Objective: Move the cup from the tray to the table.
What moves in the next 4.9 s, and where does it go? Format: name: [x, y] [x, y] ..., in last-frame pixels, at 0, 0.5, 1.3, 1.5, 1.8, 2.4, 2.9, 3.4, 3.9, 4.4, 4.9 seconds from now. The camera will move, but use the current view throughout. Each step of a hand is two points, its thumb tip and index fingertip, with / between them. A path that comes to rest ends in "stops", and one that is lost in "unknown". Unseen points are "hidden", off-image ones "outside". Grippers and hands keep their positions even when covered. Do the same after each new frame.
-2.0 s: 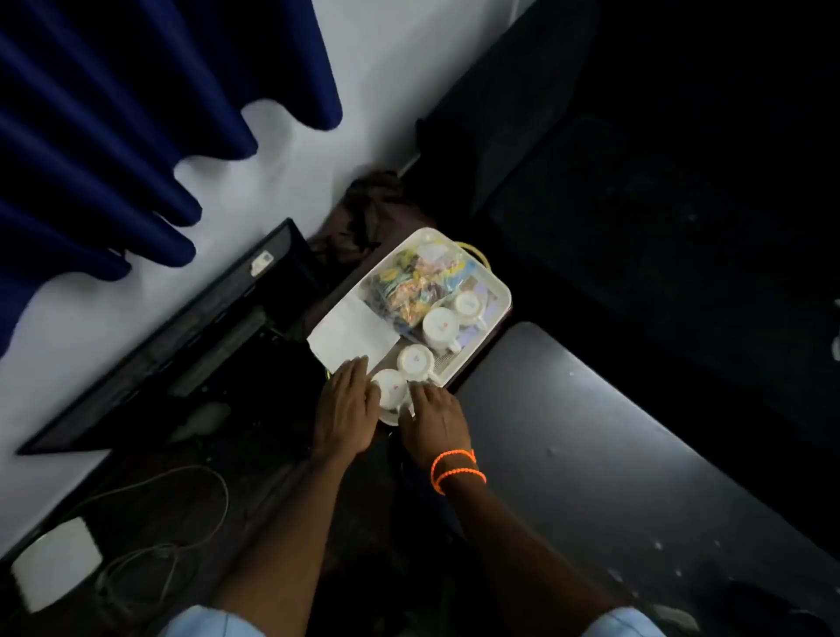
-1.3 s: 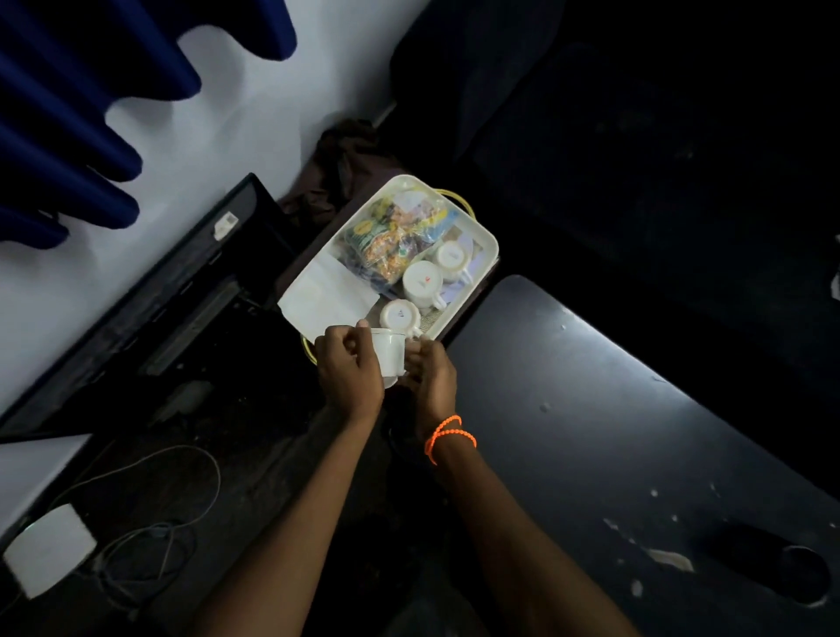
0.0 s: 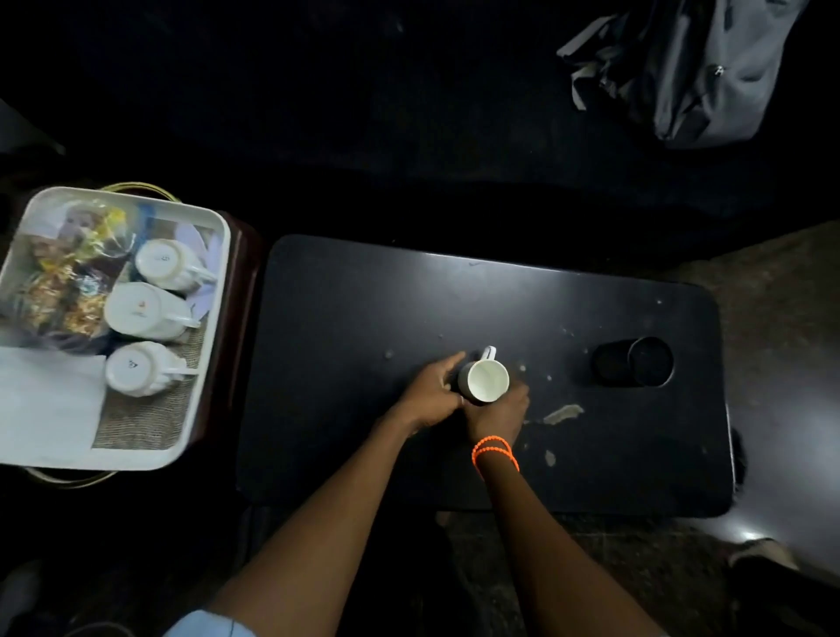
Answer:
small white teacup: [142, 369] [142, 369] [213, 383] [331, 391] [424, 391] [439, 396] [442, 388] stops
tall white mug: [144, 311] [144, 311] [144, 311] [144, 311] [144, 311] [144, 311] [144, 311] [136, 308] [138, 342] [329, 362] [387, 369]
left hand: [458, 405]/[461, 355] [140, 393]/[120, 390] [203, 393]/[218, 373] [337, 412]/[323, 381] [426, 411]/[412, 380] [433, 401]/[428, 372] [366, 406]/[348, 377] [73, 308]/[124, 333] [119, 334]/[140, 351] [318, 388]/[315, 362] [391, 400]/[373, 354]
right hand: [457, 401]/[498, 389] [234, 408]/[251, 393] [222, 393]/[234, 376] [332, 396]/[344, 382] [413, 405]/[434, 391] [427, 415]/[448, 394] [401, 436]/[385, 447] [110, 320]/[148, 285] [141, 345]/[148, 314] [330, 382]/[350, 350] [391, 393]/[394, 353]

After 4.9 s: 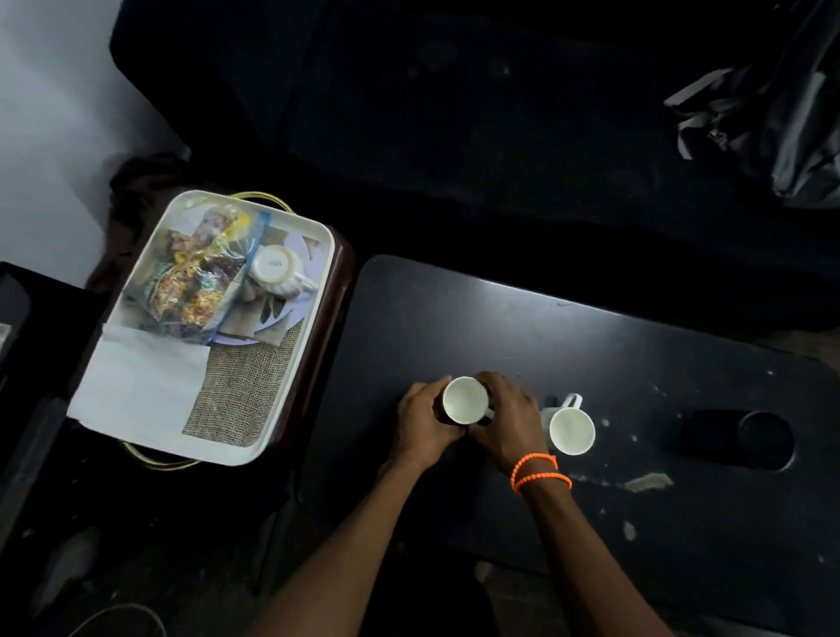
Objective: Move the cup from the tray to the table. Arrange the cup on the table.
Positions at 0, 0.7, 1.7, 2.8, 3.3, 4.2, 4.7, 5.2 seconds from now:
tall white mug: [570, 429] [570, 429] [570, 429] [570, 429] [577, 433] [599, 456] [602, 487] [601, 527]
small white teacup: [278, 269] [278, 269] [462, 330] [505, 376] stops
left hand: [464, 434]/[450, 383] [279, 280]/[261, 278] [457, 333]/[447, 314] [436, 408]/[429, 377] [599, 488]/[590, 474] [589, 492]/[592, 445] [579, 520]/[596, 466] [574, 558]/[595, 504]
right hand: [467, 427]/[475, 385] [330, 326]/[341, 282] [472, 343]/[462, 320] [558, 388]/[577, 372] [604, 445]/[579, 404] [596, 487]/[601, 447] [599, 518]/[599, 470] [595, 558]/[600, 508]

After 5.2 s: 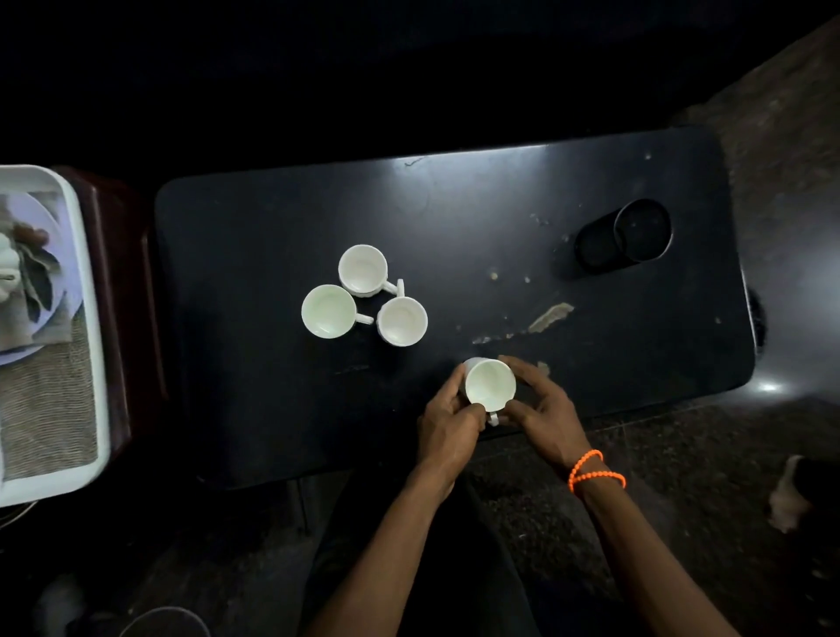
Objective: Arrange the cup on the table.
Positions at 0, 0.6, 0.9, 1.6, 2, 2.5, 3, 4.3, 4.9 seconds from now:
small white teacup: [402, 320] [402, 320] [402, 320] [399, 319] [401, 326] [405, 339] [396, 361] [389, 411] [389, 411]
left hand: [481, 420]/[489, 362] [466, 419]/[452, 371] [402, 398]/[401, 373] [403, 363]/[396, 317] [396, 360]/[387, 321] [382, 357]/[367, 339] [381, 380]/[379, 346] [345, 397]/[344, 359] [344, 231]/[347, 261]
right hand: [507, 409]/[499, 362] [509, 405]/[499, 368] [512, 375]/[509, 339] [418, 309]/[402, 283] [435, 326]/[423, 294] [430, 339]/[433, 334] [415, 367]/[406, 342] [415, 403]/[427, 371] [394, 295]/[379, 284]

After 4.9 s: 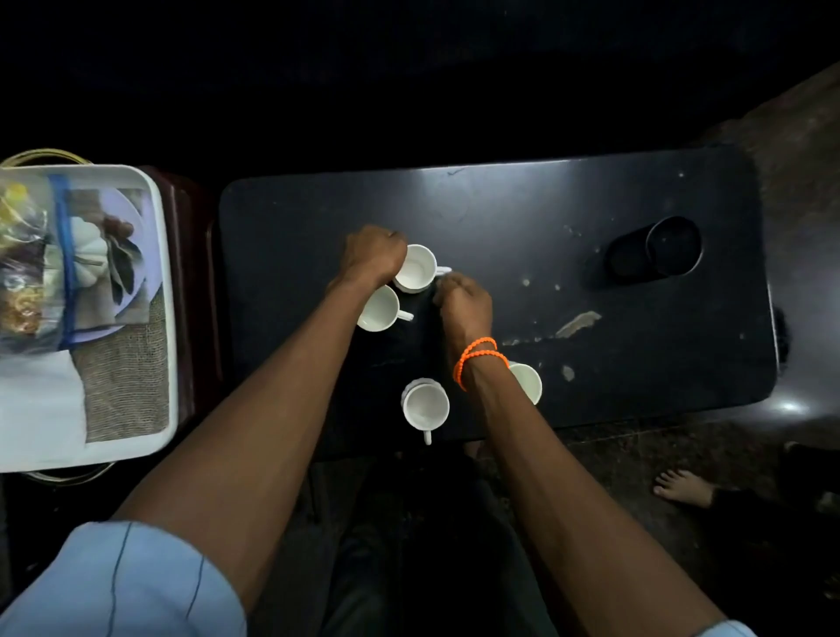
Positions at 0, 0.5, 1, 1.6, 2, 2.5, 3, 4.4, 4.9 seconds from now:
tall white mug: [525, 384] [525, 384] [525, 384] [525, 384] [525, 384] [525, 384] [525, 384] [502, 383] [512, 388]
tall white mug: [379, 310] [379, 310] [379, 310] [379, 310] [382, 303] [401, 301] stops
small white teacup: [416, 268] [450, 264] [487, 286] stops
left hand: [394, 237]/[393, 263] [428, 263]/[441, 257] [467, 295]/[482, 277] [387, 265]/[404, 245] [355, 285]/[363, 301] [383, 309]/[385, 292] [390, 303]/[394, 277] [453, 419]/[419, 385] [401, 379]/[370, 373]
right hand: [437, 298]/[424, 287] [466, 269]/[456, 238] [508, 284]/[490, 261] [480, 296]/[478, 296] [409, 301]/[403, 302] [411, 299]/[406, 277] [419, 300]/[412, 278] [482, 394]/[512, 364] [436, 365]/[467, 333]

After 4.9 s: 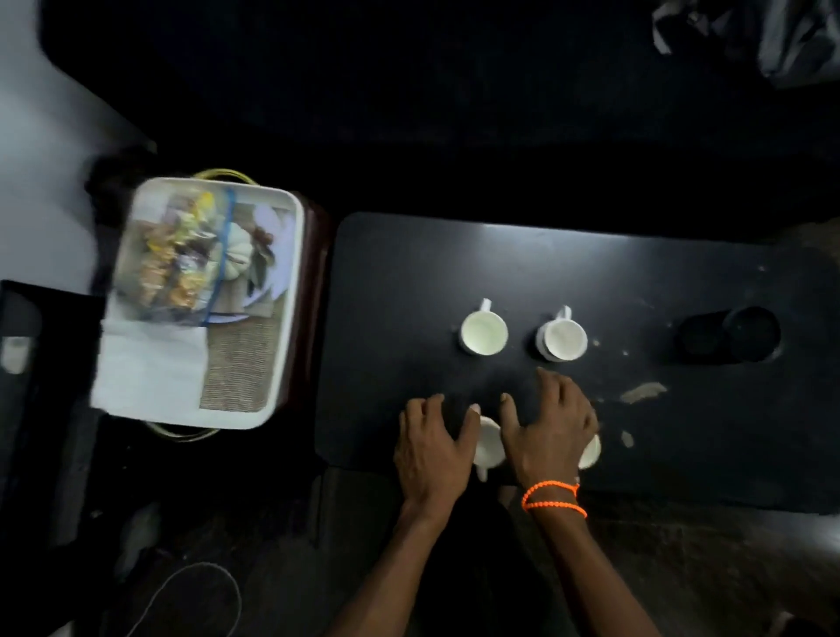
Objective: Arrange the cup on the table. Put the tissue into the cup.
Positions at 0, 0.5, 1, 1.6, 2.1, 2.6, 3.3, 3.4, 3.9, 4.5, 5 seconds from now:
white tissue: [151, 368] [151, 368] [159, 355] [219, 323] [434, 295] [683, 357] [778, 345] [779, 335] [777, 331] [747, 380] [684, 399]
dark tumbler cup: [730, 336] [730, 336] [730, 336] [730, 336] [730, 336] [730, 336] [730, 336] [730, 336] [730, 336] [711, 381] [662, 398]
left hand: [475, 406]/[443, 396] [195, 377]/[189, 373] [173, 390]/[161, 376] [147, 362]/[189, 345] [433, 306]/[430, 296] [670, 344]/[672, 350] [748, 322]/[721, 328] [742, 321]/[729, 328] [740, 292]/[715, 313] [754, 334]/[717, 364] [676, 356]/[665, 368]
right hand: [506, 401]/[540, 377] [239, 381]/[243, 353] [170, 356]/[198, 343] [246, 339]/[245, 332] [458, 313]/[454, 283] [711, 388]/[726, 361] [820, 356]/[815, 349] [819, 345]/[822, 337] outside/[811, 348] [824, 398]/[748, 382] [762, 412]/[702, 401]

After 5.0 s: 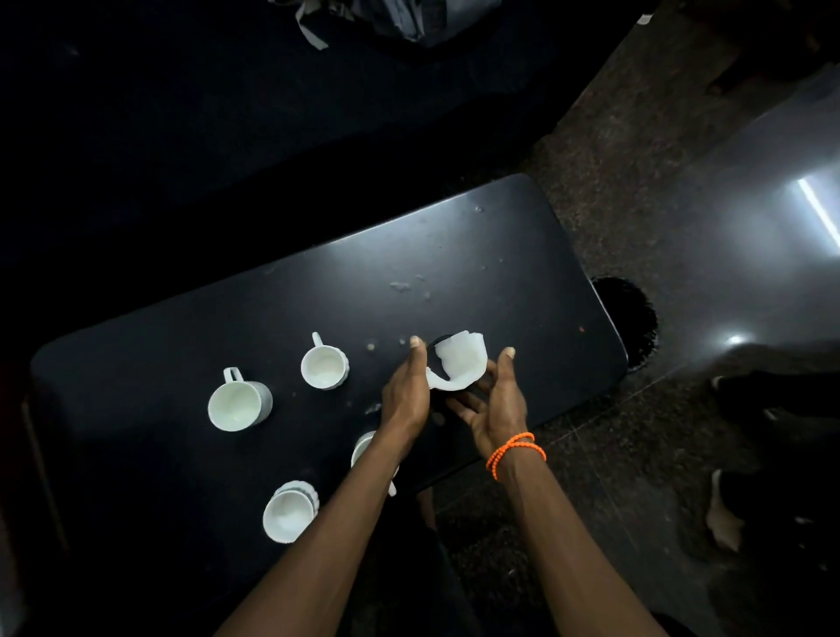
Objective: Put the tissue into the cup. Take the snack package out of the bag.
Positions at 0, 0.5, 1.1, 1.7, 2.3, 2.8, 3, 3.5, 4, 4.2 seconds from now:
left hand: [414, 336]/[429, 343] [380, 330]/[401, 340] outside/[36, 400] outside outside outside outside outside outside outside
right hand: [504, 348]/[467, 358] [502, 296]/[479, 325] [56, 350]/[96, 342] outside outside outside outside outside outside outside

